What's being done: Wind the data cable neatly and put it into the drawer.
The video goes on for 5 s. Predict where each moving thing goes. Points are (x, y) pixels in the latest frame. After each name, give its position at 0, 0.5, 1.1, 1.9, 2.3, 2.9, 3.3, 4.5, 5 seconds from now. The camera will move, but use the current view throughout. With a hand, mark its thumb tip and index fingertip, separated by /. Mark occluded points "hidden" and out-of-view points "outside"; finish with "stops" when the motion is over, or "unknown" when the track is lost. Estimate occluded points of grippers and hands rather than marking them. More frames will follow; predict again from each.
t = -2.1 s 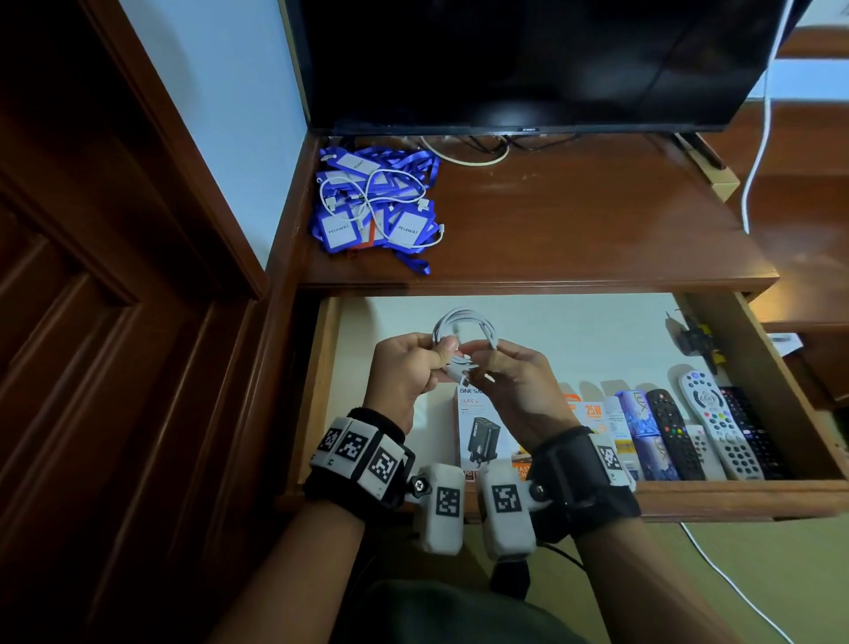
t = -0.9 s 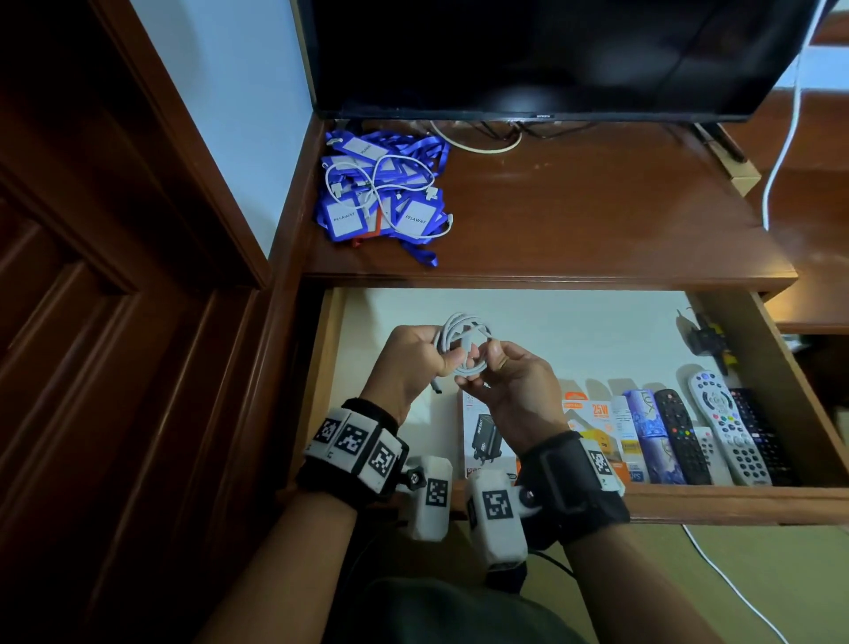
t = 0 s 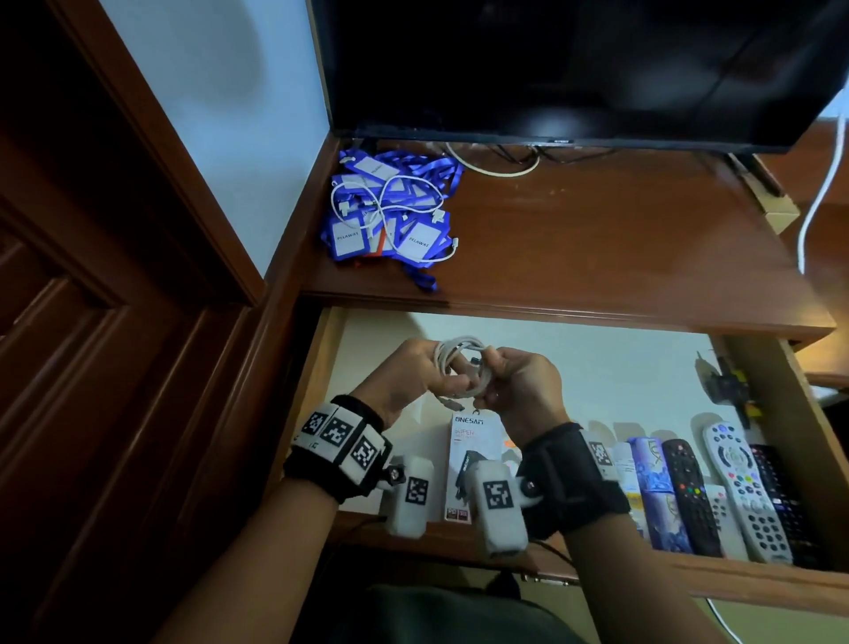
white data cable: (462, 367) (493, 322) (358, 360) hidden hidden hidden hidden (335, 460) (335, 460)
white data cable: (386, 208) (386, 208) (386, 208) (379, 199) (377, 199) (449, 249) (457, 267) (447, 267) (450, 363)
left hand: (469, 387)/(469, 380) (457, 340)/(450, 342) (354, 389)/(350, 390) (358, 415)/(371, 412) (345, 432)/(353, 430) (375, 453)/(366, 412) (436, 287)/(401, 237) (402, 274)/(388, 287) (451, 355)/(437, 358)
right hand: (481, 354)/(482, 375) (482, 328)/(482, 344) (408, 264)/(412, 266) (382, 218)/(372, 212) (393, 198)/(380, 200) (463, 249)/(442, 250) (497, 261)/(480, 270) (660, 327)/(642, 317) (455, 353)/(467, 342)

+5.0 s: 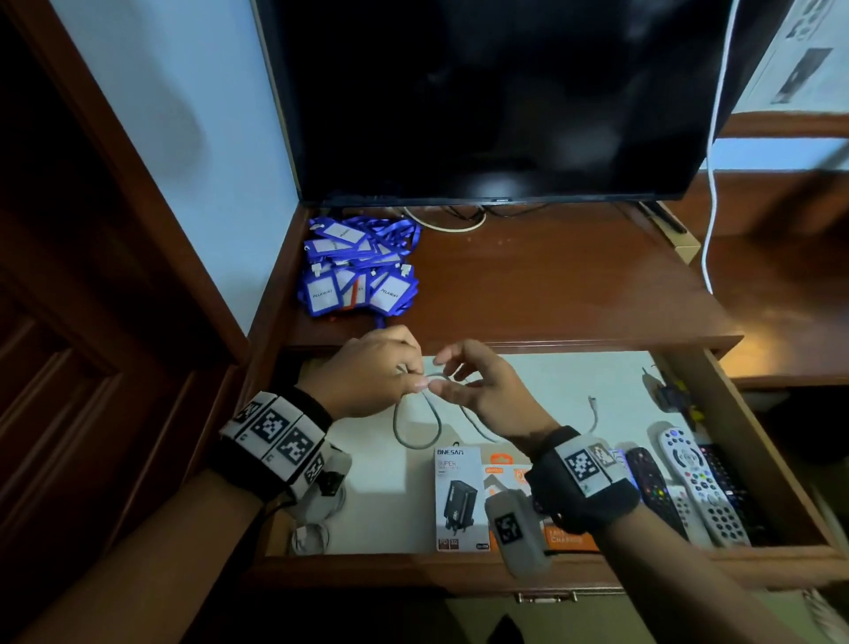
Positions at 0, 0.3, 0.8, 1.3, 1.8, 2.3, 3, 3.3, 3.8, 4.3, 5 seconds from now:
white data cable: (427, 392) (426, 408) (452, 379) (437, 355) (456, 348) (417, 367) (442, 379) (456, 362) (438, 380) (436, 383) (415, 348)
left hand: (427, 383)/(416, 388) (421, 418)/(412, 417) (401, 406)/(402, 401) (370, 355)/(367, 358) (365, 371)/(359, 382) (341, 316)/(344, 332) (437, 366)/(453, 380) (434, 375)/(437, 400) (429, 346)/(417, 374) (430, 342)/(426, 374) (392, 326)/(379, 349)
right hand: (430, 382)/(439, 371) (444, 395)/(452, 405) (536, 349)/(536, 359) (529, 355)/(532, 371) (551, 330)/(551, 342) (492, 390)/(505, 400) (460, 351)/(472, 365) (486, 333)/(498, 348) (470, 364)/(468, 369) (448, 354)/(448, 387) (483, 370)/(500, 376)

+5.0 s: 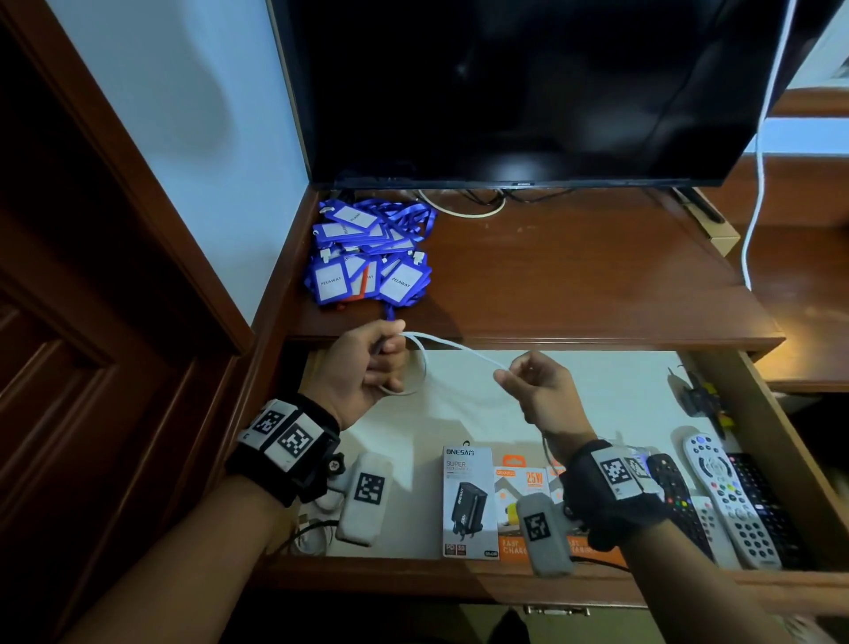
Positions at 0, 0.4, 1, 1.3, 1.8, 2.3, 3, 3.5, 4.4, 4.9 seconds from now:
white data cable: (424, 348) (406, 329) (426, 388) (440, 382) (448, 397) (451, 417) (454, 415) (417, 385) (409, 393) (433, 416)
left hand: (400, 323)/(385, 348) (371, 301)/(376, 318) (431, 336)/(441, 364) (428, 339)/(441, 369) (448, 357)/(458, 388) (449, 363)/(436, 409) (442, 359)/(418, 403) (401, 339)/(381, 380) (403, 348)/(405, 386) (437, 371)/(439, 409)
right hand: (499, 372)/(518, 379) (460, 408)/(484, 414) (431, 397)/(436, 412) (452, 409)/(455, 415) (468, 387)/(473, 401) (459, 378)/(475, 392) (456, 392)/(469, 418) (472, 403)/(478, 410) (420, 430)/(419, 433) (439, 395)/(459, 388)

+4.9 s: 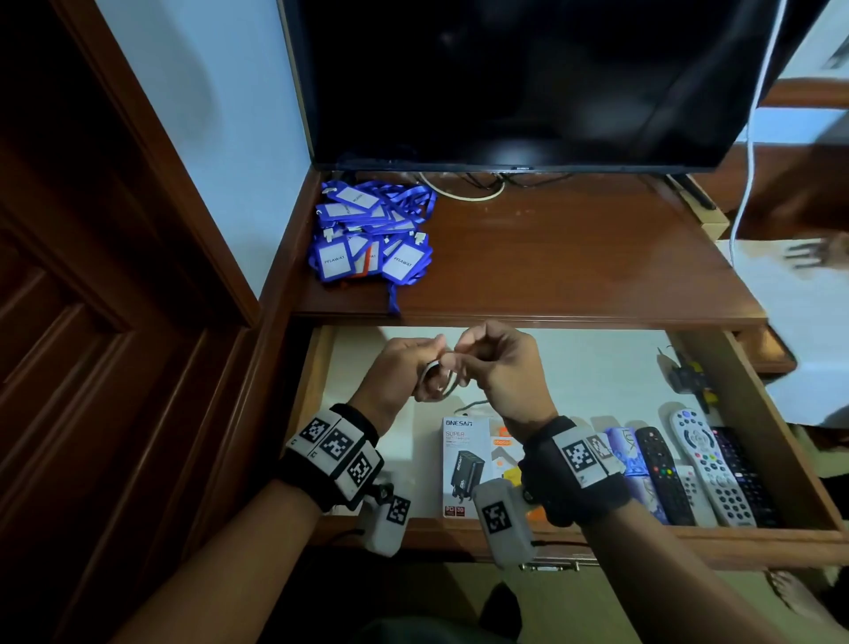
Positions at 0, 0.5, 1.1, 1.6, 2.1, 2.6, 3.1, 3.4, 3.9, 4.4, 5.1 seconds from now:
white data cable: (439, 377) (379, 341) (397, 355) (428, 382) (442, 402) (389, 343) (426, 382) (428, 404) (431, 419) (445, 391) (445, 405)
left hand: (442, 337)/(445, 370) (356, 304)/(350, 332) (386, 312)/(376, 341) (436, 345)/(439, 379) (439, 352)/(434, 380) (367, 320)/(373, 336) (428, 350)/(433, 377) (438, 358)/(425, 393) (444, 370)/(443, 383) (444, 392)/(445, 358) (441, 396)/(436, 398)
right hand: (444, 359)/(464, 351) (480, 356)/(496, 360) (432, 398)/(437, 410) (425, 376)/(430, 393) (425, 367)/(454, 378) (466, 387)/(486, 392) (428, 398)/(429, 410) (430, 389)/(447, 371) (437, 408)/(449, 421) (453, 380)/(464, 394) (459, 382)/(464, 387)

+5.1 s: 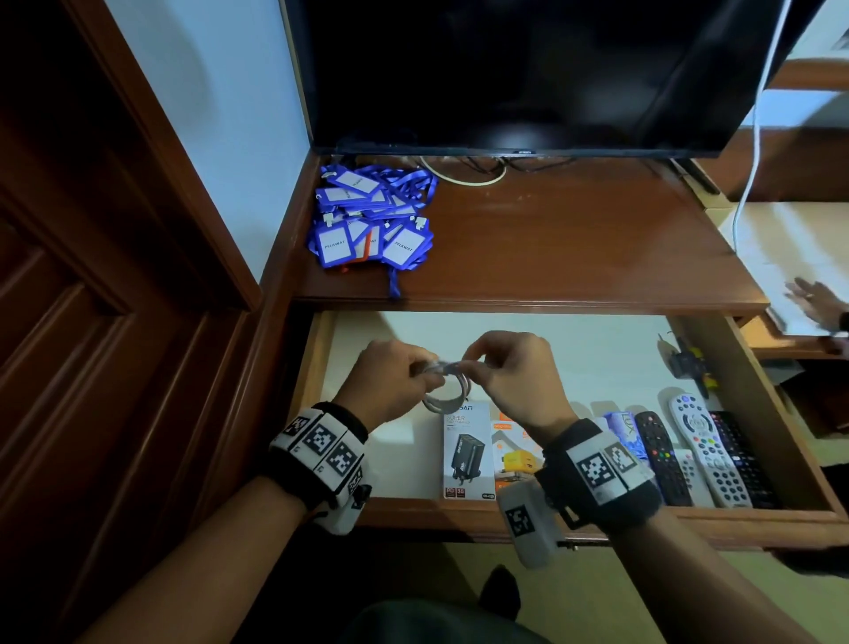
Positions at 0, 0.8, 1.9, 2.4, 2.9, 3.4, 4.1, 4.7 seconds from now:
white data cable: (446, 386) (460, 393) (458, 376) (448, 374) (440, 378) (433, 392) (429, 370) (447, 389)
left hand: (442, 378)/(436, 380) (458, 387)/(443, 391) (454, 365)/(456, 353) (445, 364)/(437, 365) (438, 370)/(429, 365) (429, 385)/(424, 375) (421, 357)/(417, 364) (436, 379)/(439, 383)
right hand: (460, 364)/(465, 368) (471, 360)/(465, 358) (464, 371)/(465, 365) (451, 384)/(457, 371) (451, 388)/(463, 400) (453, 407)/(463, 420) (447, 381)/(453, 392) (458, 409)/(449, 399)

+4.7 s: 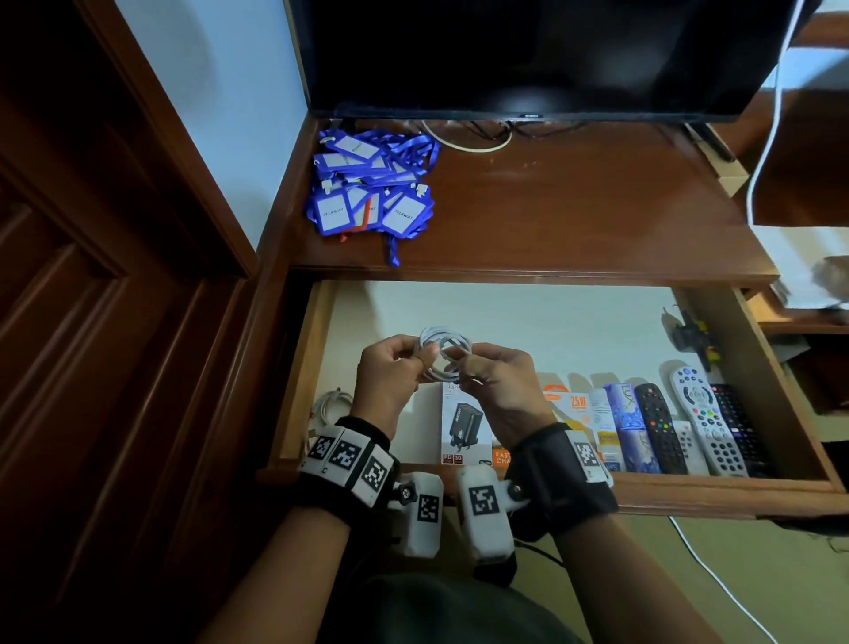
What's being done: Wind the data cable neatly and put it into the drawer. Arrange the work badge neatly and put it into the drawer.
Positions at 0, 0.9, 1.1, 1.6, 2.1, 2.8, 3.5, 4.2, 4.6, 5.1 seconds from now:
white data cable: (444, 355) (477, 317) (497, 308) (507, 314) (500, 326) (487, 323) (404, 328) hidden hidden hidden
blue work badge with lanyard: (403, 215) (403, 215) (403, 215) (403, 215) (403, 215) (403, 215) (403, 215) (403, 213) (415, 223) (417, 228)
left hand: (434, 345)/(436, 349) (463, 312)/(466, 312) (487, 300)/(481, 301) (499, 325)/(493, 313) (488, 334)/(488, 321) (471, 332)/(473, 318) (398, 325)/(395, 316) (353, 337)/(354, 341) (352, 344)/(351, 353) (347, 398)/(378, 382)
right hand: (455, 374)/(446, 365) (481, 318)/(479, 328) (504, 306)/(500, 318) (517, 322)/(522, 321) (512, 333)/(512, 336) (495, 335)/(494, 327) (445, 294)/(443, 286) (392, 220)/(420, 191) (413, 239)/(429, 201) (406, 234)/(437, 224)

